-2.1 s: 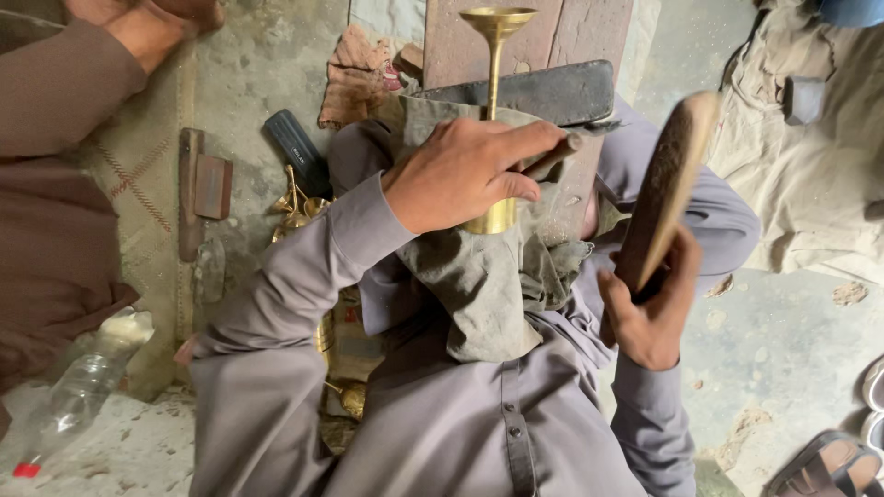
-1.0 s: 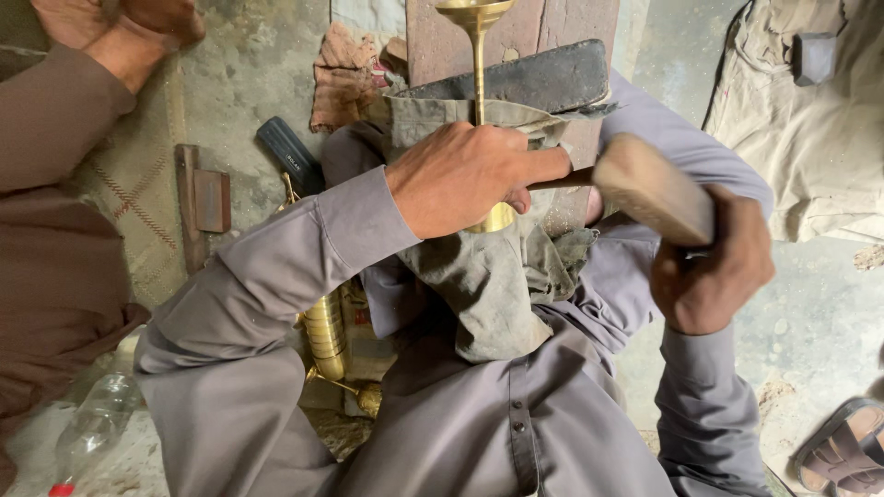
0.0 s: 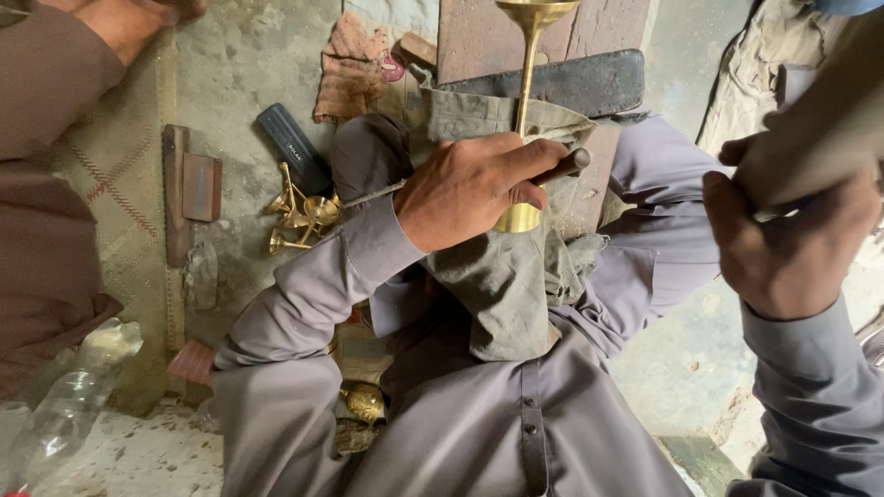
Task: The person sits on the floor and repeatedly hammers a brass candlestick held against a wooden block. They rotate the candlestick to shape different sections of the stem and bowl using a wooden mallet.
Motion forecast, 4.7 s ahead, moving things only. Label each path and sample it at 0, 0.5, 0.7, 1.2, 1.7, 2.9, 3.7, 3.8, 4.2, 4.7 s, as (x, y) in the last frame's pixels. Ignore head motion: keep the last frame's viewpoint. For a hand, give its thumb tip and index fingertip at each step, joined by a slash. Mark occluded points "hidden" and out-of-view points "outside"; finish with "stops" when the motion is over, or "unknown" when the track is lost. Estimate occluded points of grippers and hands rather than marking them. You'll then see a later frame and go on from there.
brass goblet-shaped candlestick: (521, 124) (521, 124) (521, 124) (521, 124) (521, 124) (518, 151) (511, 153) (507, 155) (506, 157) (498, 132)
wooden mallet bat: (815, 138) (799, 141) (751, 128) (662, 128) (604, 140) outside (481, 25) (495, 21) (476, 37) (599, 70)
small metal chisel: (559, 168) (547, 167) (536, 166) (514, 166) hidden (443, 187) (425, 196) (429, 195) (437, 180) (450, 167)
left hand: (549, 196)/(561, 159) (542, 199)/(549, 154) (540, 201)/(538, 156) (525, 204)/(516, 162) (501, 193)/(482, 169) (463, 207)/(448, 186) (454, 211)/(436, 189) (458, 211)/(438, 189) (465, 198)/(447, 174) (491, 174)/(465, 164)
right hand: (730, 187)/(767, 144) (739, 155)/(751, 137) (749, 160)/(757, 123) (730, 135)/(723, 90) (693, 130)/(672, 96) (577, 43)/outside (544, 22)/(541, 10) (580, 11)/(561, 3) (530, 3)/(524, 11) (655, 130)/(668, 48)

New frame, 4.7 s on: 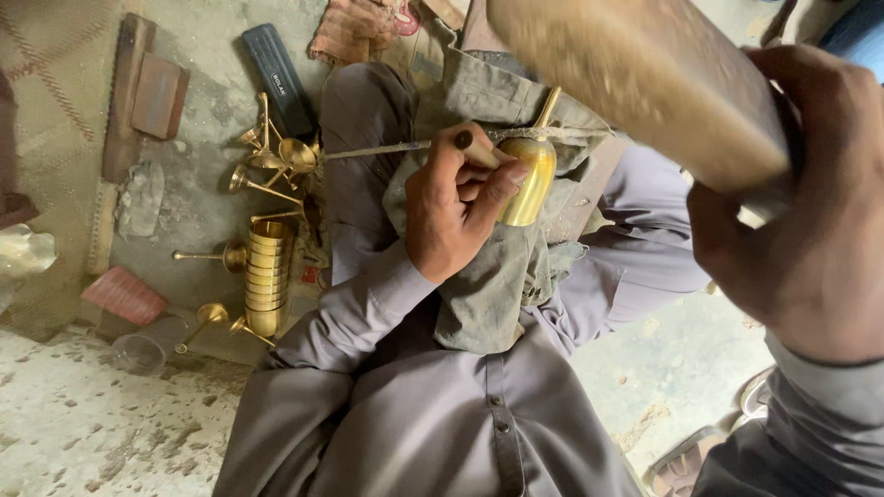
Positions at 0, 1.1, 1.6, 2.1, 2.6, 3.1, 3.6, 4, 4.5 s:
wooden mallet bat: (677, 90) (661, 141) (683, 140) (707, 131) (819, 129) (708, 166) (702, 174) (694, 208) (624, 299)
small metal chisel: (479, 152) hidden hidden (536, 162) (547, 165) (560, 184) (570, 188) (577, 190) (379, 181)
left hand: (520, 169)/(495, 152) (521, 187)/(506, 163) (543, 188)/(524, 162) (555, 189)/(544, 149) (554, 196)/(546, 156) (561, 208)/(558, 174) (571, 211)/(563, 175) (572, 214)/(575, 177) (402, 194)/(388, 175)
right hand: (709, 162)/(763, 85) (794, 182)/(760, 105) (794, 172)/(790, 74) (792, 163)/(777, 105) (776, 166)/(777, 130) (754, 190)/(770, 175) (766, 201)/(764, 175) (749, 242)/(761, 221) (588, 312)/(622, 317)

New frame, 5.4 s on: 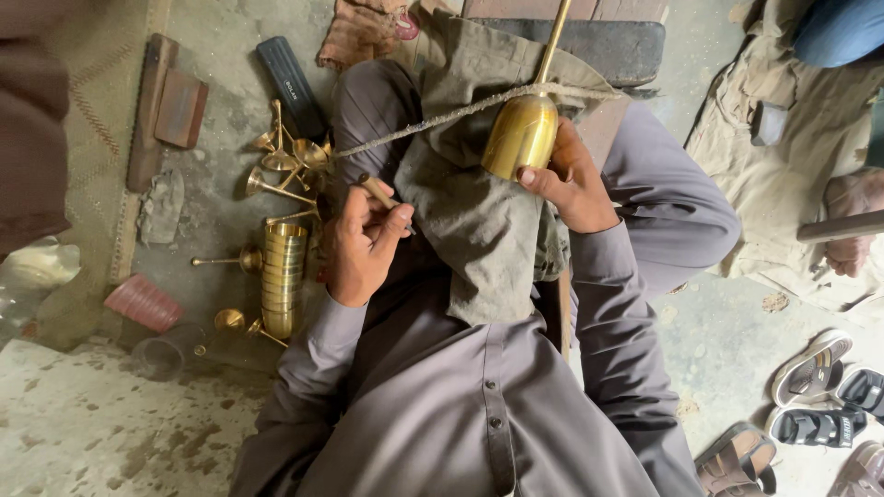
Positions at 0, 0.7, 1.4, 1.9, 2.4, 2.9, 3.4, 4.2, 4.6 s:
brass goblet-shaped candlestick: (530, 110) (534, 106) (515, 100) stops
wooden mallet bat: (564, 311) (608, 277) (641, 253) outside outside outside (628, 39) (655, 75) (698, 65)
small metal chisel: (384, 199) (414, 173) (468, 67) (467, 67) (472, 78) (476, 77) (487, 91) (503, 111) (526, 89)
left hand: (406, 208)/(391, 194) (439, 189)/(423, 175) (505, 86)/(480, 77) (504, 88)/(480, 76) (509, 91)/(478, 89) (511, 95)/(487, 92) (519, 125)/(493, 114) (521, 119)/(491, 113) (542, 116)/(520, 91)
right hand: (522, 172)/(524, 114) (504, 192)/(561, 135) (636, 280)/(636, 280) (690, 10)/outside outside outside (743, 33)/outside (816, 111)/(789, 52) (802, 125)/(784, 58)

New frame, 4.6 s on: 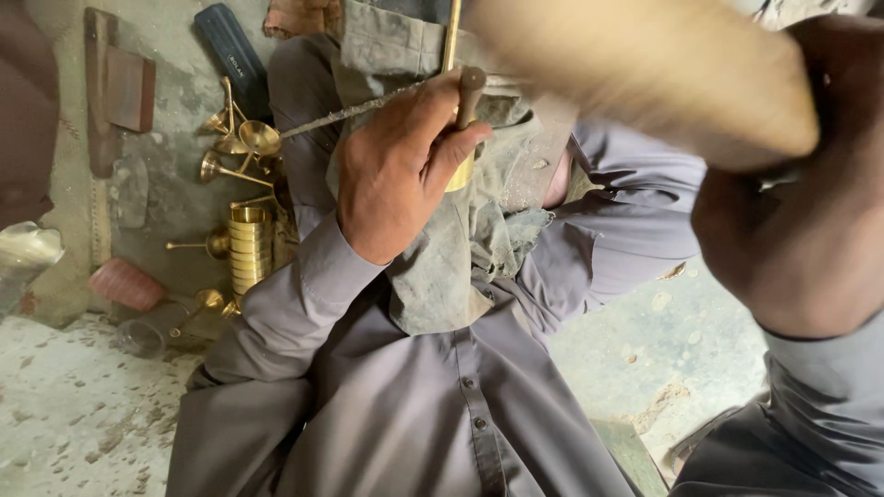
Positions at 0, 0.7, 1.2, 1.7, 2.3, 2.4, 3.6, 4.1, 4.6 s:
brass goblet-shaped candlestick: (450, 64) (451, 77) (452, 87) stops
wooden mallet bat: (670, 76) (644, 39) (618, 4) (316, 109) (529, 63) (546, 49) (627, 90) (750, 47) (639, 131)
small metal chisel: (468, 99) (355, 144) (365, 115) (395, 121) (431, 127) (430, 121) (462, 133) (465, 134) (462, 150)
left hand: (487, 131)/(461, 101) (395, 157)/(366, 134) (413, 128)/(381, 116) (429, 150)/(412, 141) (454, 147)/(432, 134) (451, 146)/(436, 122) (480, 156)/(458, 124) (477, 164)/(462, 127) (477, 172)/(459, 137)

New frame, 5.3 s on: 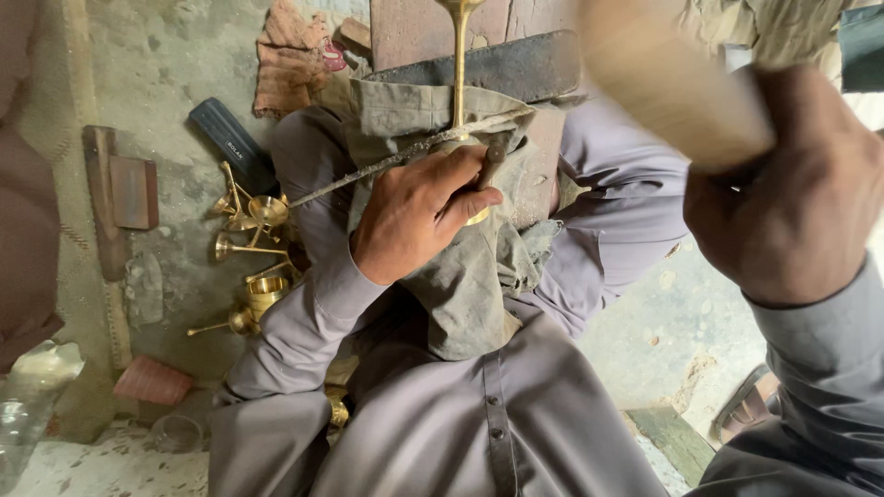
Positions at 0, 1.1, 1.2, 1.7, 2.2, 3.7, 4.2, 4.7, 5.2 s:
brass goblet-shaped candlestick: (459, 127) (466, 139) (467, 140) (455, 106) stops
wooden mallet bat: (684, 90) (519, 123) (526, 123) (611, 157) (732, 120) (750, 133) (648, 78) (632, 153) (737, 141)
small metal chisel: (488, 167) (352, 173) (361, 172) (496, 94) (548, 118) (524, 135) (488, 129) (471, 133) (512, 148)
left hand: (499, 201)/(478, 166) (383, 182)/(362, 168) (393, 183)/(372, 167) (505, 133)/(494, 85) (524, 146)/(536, 105) (511, 169)/(510, 127) (496, 169)/(487, 126) (482, 162)/(470, 130) (503, 177)/(512, 133)
right hand: (745, 150)/(721, 116) (464, 211)/(498, 148) (477, 210)/(487, 141) (565, 198)/(584, 177) (648, 201)/(696, 151) (684, 169)/(729, 110) (715, 134)/(706, 67) (727, 170)/(708, 119) (725, 195)/(735, 164)

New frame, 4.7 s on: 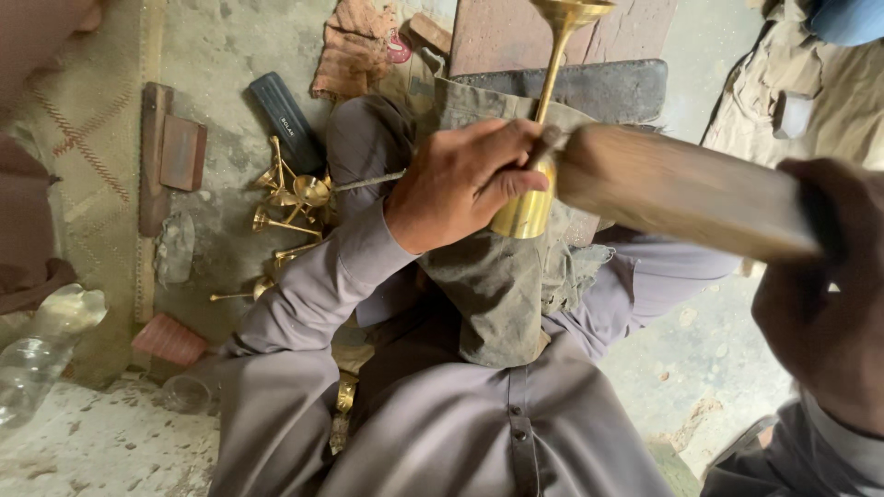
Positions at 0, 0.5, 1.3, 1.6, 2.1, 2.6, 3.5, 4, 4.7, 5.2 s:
brass goblet-shaped candlestick: (540, 119) (540, 119) (540, 119) (540, 119) (540, 119) (530, 158) (541, 110) stops
wooden mallet bat: (704, 196) (821, 202) (842, 239) (719, 233) (699, 173) (591, 157) (813, 136) (808, 136) (737, 247) (704, 218)
small metal chisel: (540, 149) (578, 170) (582, 174) (588, 210) (503, 149) (506, 174) (599, 154) (596, 154) (628, 201) (632, 202)
left hand: (546, 180)/(538, 146) (562, 198)/(582, 156) (562, 189)/(587, 165) (548, 195)/(576, 196) (503, 179)/(495, 148) (508, 216)/(488, 184) (587, 190)/(599, 141) (585, 195)/(595, 148) (585, 193)/(606, 181) (590, 191)/(618, 178)
right hand: (806, 231)/(798, 177) (795, 256)/(815, 227) (781, 241)/(807, 227) (768, 219)/(795, 197) (617, 225)/(685, 188) (519, 232)/(543, 167) (736, 206)/(793, 160) (795, 217)/(810, 153) (692, 258)/(730, 236) (705, 241)/(739, 221)

